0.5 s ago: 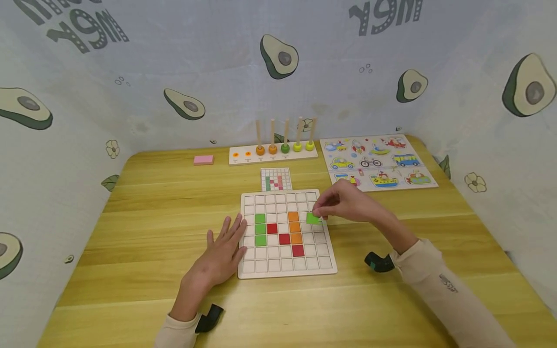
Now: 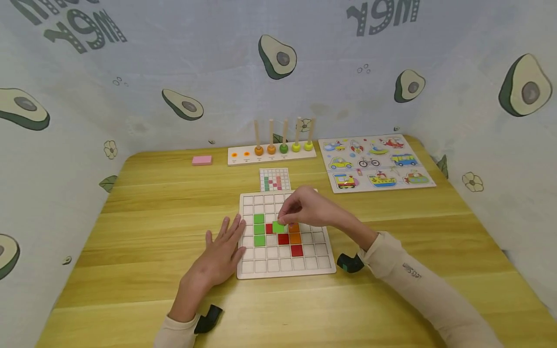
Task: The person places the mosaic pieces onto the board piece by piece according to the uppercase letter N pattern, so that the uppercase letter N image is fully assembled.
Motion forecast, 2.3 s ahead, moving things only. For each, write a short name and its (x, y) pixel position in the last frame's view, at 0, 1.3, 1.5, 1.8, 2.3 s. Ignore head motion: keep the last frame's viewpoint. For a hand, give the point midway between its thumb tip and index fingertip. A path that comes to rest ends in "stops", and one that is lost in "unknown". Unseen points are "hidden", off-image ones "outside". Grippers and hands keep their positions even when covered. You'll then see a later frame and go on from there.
green square mosaic tile: (279, 228) (260, 253) stops
right hand: (290, 224) (270, 250) (270, 251) (270, 256) (270, 256)

